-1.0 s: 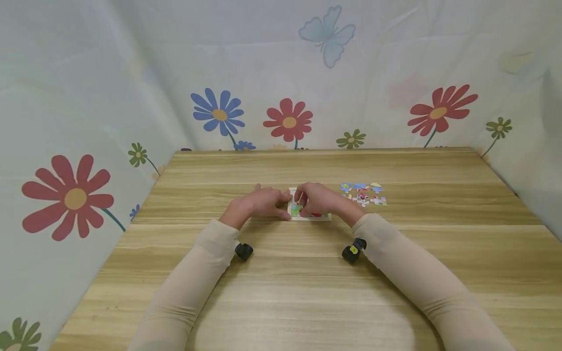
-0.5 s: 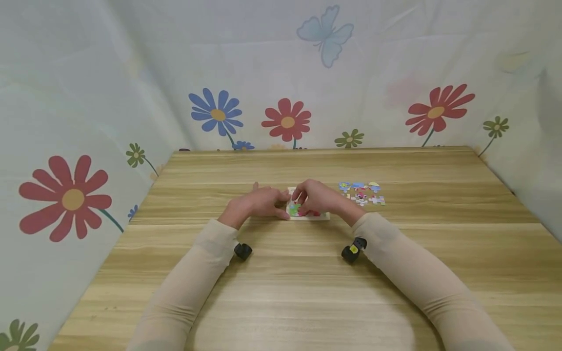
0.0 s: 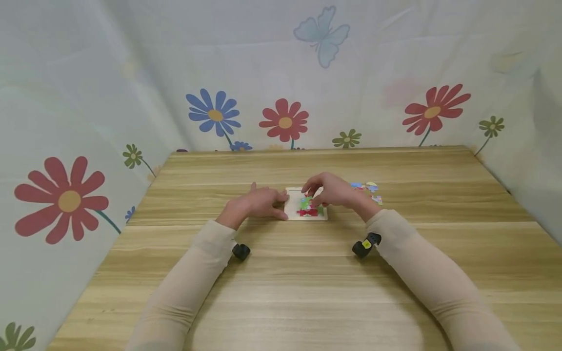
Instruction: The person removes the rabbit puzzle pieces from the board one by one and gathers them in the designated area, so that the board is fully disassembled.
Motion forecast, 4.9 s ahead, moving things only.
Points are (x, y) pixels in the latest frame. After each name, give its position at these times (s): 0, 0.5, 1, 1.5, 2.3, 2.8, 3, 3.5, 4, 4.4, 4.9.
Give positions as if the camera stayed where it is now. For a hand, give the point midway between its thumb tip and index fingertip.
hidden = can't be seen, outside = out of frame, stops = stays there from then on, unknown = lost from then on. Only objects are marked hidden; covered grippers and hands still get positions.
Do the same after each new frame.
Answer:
green corner puzzle piece: (305, 203) (324, 203) (337, 203) (344, 209) stops
right hand: (301, 199) (321, 200) (331, 202) (337, 208) (339, 210) (339, 210) (339, 210) (335, 202) (300, 205) (298, 210) (299, 210)

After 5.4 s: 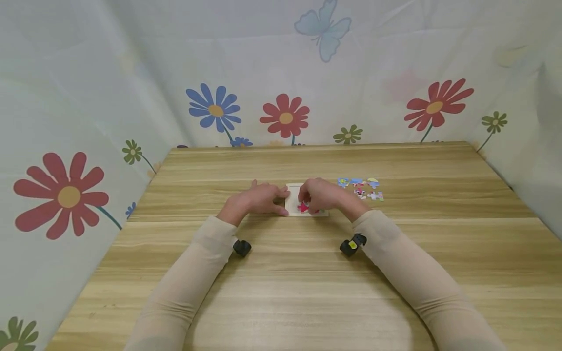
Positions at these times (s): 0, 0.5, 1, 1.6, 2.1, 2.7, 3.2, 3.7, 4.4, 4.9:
red puzzle piece: (303, 208) (304, 208) (306, 207) (335, 200) (369, 200) (358, 207) stops
right hand: (301, 207) (300, 207) (300, 207) (329, 198) (361, 198) (352, 205) (353, 205) (337, 201) (309, 206) (310, 206)

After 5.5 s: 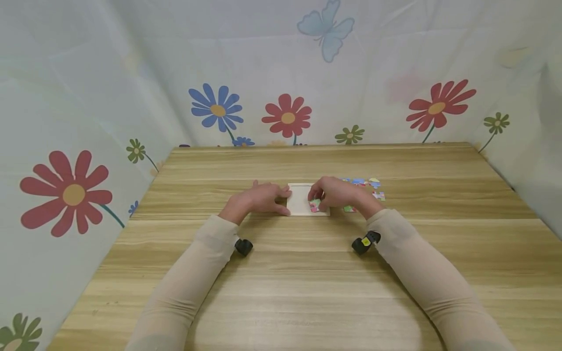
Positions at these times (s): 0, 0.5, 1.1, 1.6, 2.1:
red and green puzzle piece: (315, 205) (328, 199) (377, 198) (382, 203) (379, 206)
right hand: (309, 205) (320, 197) (368, 195) (371, 203) (371, 206)

